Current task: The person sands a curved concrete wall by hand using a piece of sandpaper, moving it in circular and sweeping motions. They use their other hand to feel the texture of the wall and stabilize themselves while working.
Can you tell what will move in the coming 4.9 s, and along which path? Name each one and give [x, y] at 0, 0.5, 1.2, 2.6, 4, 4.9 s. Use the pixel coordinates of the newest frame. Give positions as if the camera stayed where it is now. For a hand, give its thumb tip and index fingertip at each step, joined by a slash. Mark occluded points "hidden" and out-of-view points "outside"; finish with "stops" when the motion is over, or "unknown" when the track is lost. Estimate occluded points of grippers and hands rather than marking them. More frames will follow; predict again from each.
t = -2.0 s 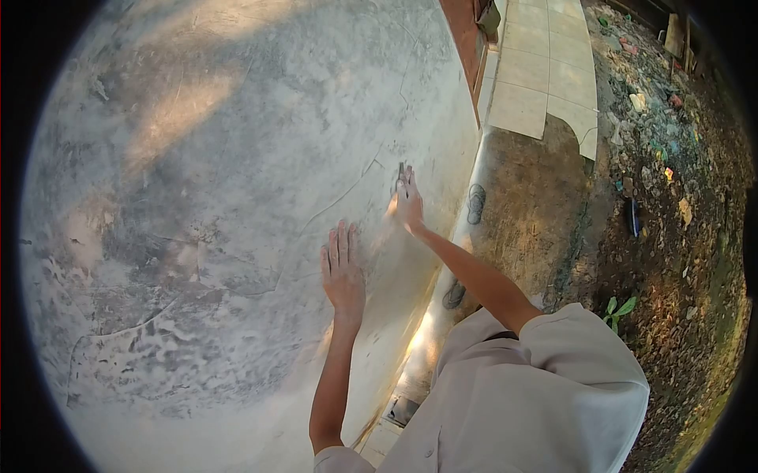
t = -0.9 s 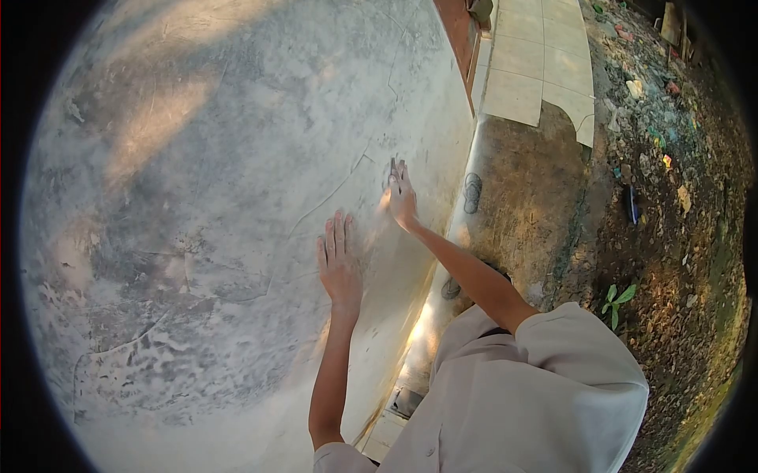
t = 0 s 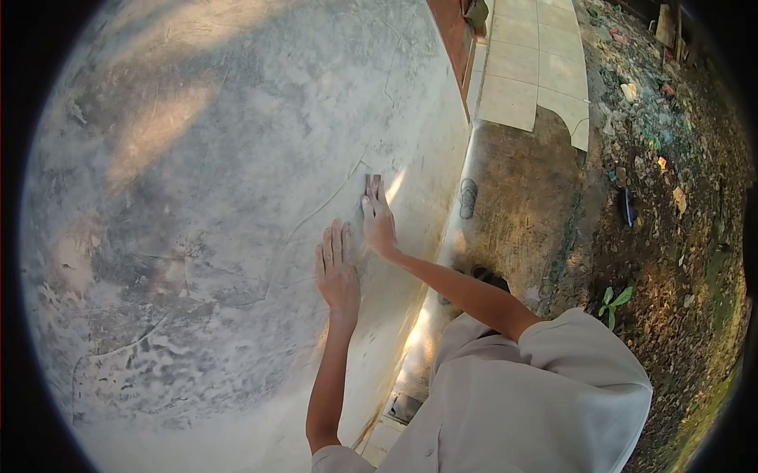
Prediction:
folded brown sandpaper: [372, 186] [386, 152] [391, 151] [383, 147] [408, 153] [362, 278]
left hand: [345, 258]/[345, 226] [345, 259]/[346, 225] [355, 240]/[356, 206] [354, 222]/[349, 187] [345, 272]/[339, 239] [334, 333]/[326, 310]
right hand: [369, 193]/[377, 173] [382, 159]/[389, 156] [387, 157]/[396, 156] [379, 155]/[382, 167] [405, 160]/[407, 154] [360, 289]/[364, 271]

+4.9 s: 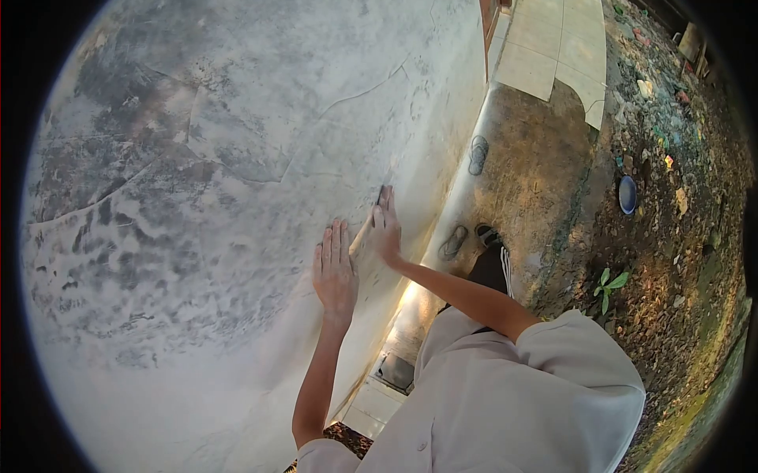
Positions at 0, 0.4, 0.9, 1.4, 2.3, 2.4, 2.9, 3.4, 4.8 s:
folded brown sandpaper: [383, 197] [409, 169] [381, 225] [361, 257] [394, 216] [375, 242] [392, 204] [393, 170] [377, 152]
left hand: [347, 256]/[343, 224] [331, 292]/[332, 263] [328, 307]/[326, 282] [328, 308]/[327, 285] [326, 319]/[321, 295] [328, 317]/[322, 293] [336, 298]/[333, 272] [328, 294]/[315, 268] [330, 255]/[311, 222]
right hand: [380, 209]/[386, 190] [404, 174]/[410, 168] [378, 233]/[385, 218] [358, 264]/[366, 244] [389, 221]/[396, 210] [369, 248]/[378, 233] [388, 210]/[397, 200] [385, 181]/[395, 166] [370, 165]/[376, 141]

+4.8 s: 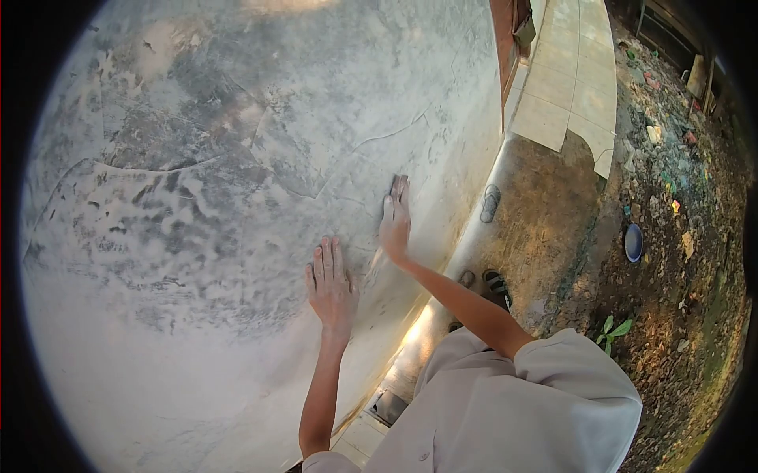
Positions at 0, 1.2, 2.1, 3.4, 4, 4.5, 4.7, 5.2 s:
folded brown sandpaper: [397, 188] [406, 95] [328, 138] [257, 225] [261, 222] [290, 237] [291, 235] [264, 255]
left hand: [346, 273]/[334, 240] [282, 238]/[219, 262] [280, 264]/[218, 303] unknown
right hand: [390, 198]/[397, 178] [397, 102]/[405, 84] [323, 169]/[314, 137] [268, 250]/[244, 227] [274, 252]/[249, 226] [301, 264]/[279, 241] [299, 255]/[276, 233] [277, 277]/[248, 259]

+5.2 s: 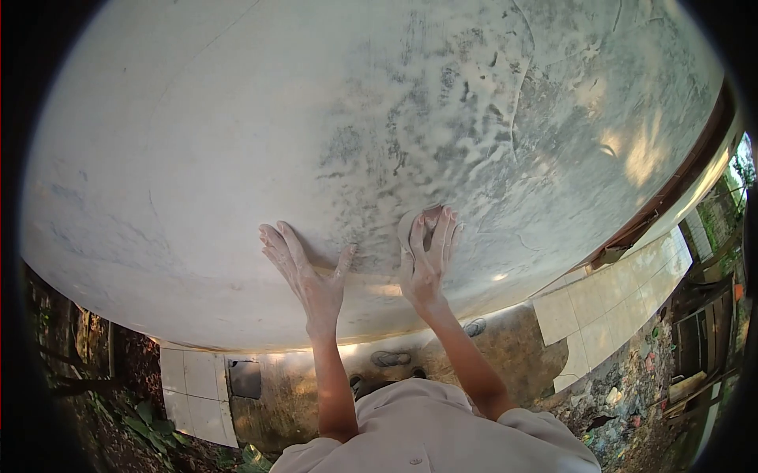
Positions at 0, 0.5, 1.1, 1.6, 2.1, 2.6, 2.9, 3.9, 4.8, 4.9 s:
folded brown sandpaper: [426, 225] [393, 217] [404, 184] [407, 170] [424, 184] [449, 216] [390, 254] [463, 235] [476, 234] [502, 205]
left hand: [353, 247]/[277, 220] [326, 241]/[249, 209] unknown
right hand: [408, 245]/[417, 214] [374, 241]/[380, 207] [378, 221]/[388, 182] [377, 201]/[400, 161] [395, 206]/[421, 172] [422, 221]/[461, 202] [381, 260]/[409, 239] [436, 246]/[458, 224] [459, 243]/[474, 219] [479, 224]/[498, 196]

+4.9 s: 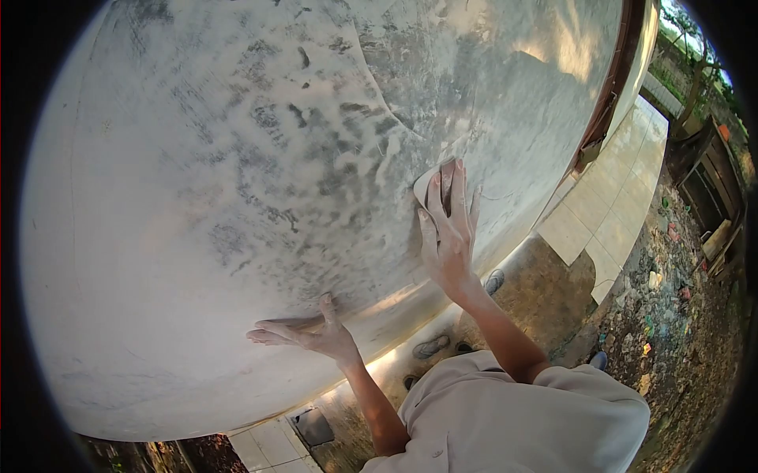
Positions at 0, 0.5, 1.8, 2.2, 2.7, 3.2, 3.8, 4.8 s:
folded brown sandpaper: [438, 184] [445, 170] [461, 143] [458, 154] [442, 177] [469, 160] [448, 211] [492, 188]
left hand: [323, 292]/[255, 323] [324, 293]/[255, 322] [372, 260]/[280, 285] [375, 256]/[285, 281] [376, 253]/[286, 280] [372, 253]/[289, 279] [372, 260]/[292, 280] [380, 260]/[299, 276]
right hand: [425, 216]/[429, 178] [427, 205]/[431, 168] [442, 181]/[453, 140] [441, 188]/[452, 150] [426, 209]/[435, 170] [457, 188]/[470, 156] [440, 232]/[449, 201] [483, 197]/[494, 181]

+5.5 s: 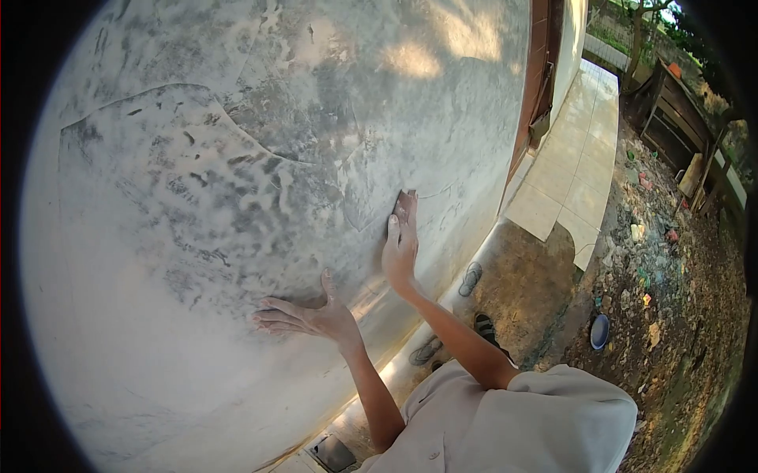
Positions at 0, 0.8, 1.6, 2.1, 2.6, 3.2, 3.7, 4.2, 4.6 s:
folded brown sandpaper: [404, 205] [472, 136] [465, 149] [492, 114] [495, 94] [493, 71] [479, 79] [460, 116] [450, 134]
left hand: [326, 271]/[260, 299] [366, 230]/[309, 260] [391, 214]/[339, 244] [399, 205]/[349, 234] [412, 190]/[361, 216] [405, 169]/[348, 187] [400, 176]/[340, 188] unknown
right hand: [397, 216]/[405, 194] [466, 138]/[476, 132] [460, 152]/[465, 143] [486, 118]/[494, 114] [493, 98]/[494, 92] [485, 82]/[483, 67] [472, 89]/[470, 74] [451, 132]/[453, 109] [440, 151]/[442, 127]

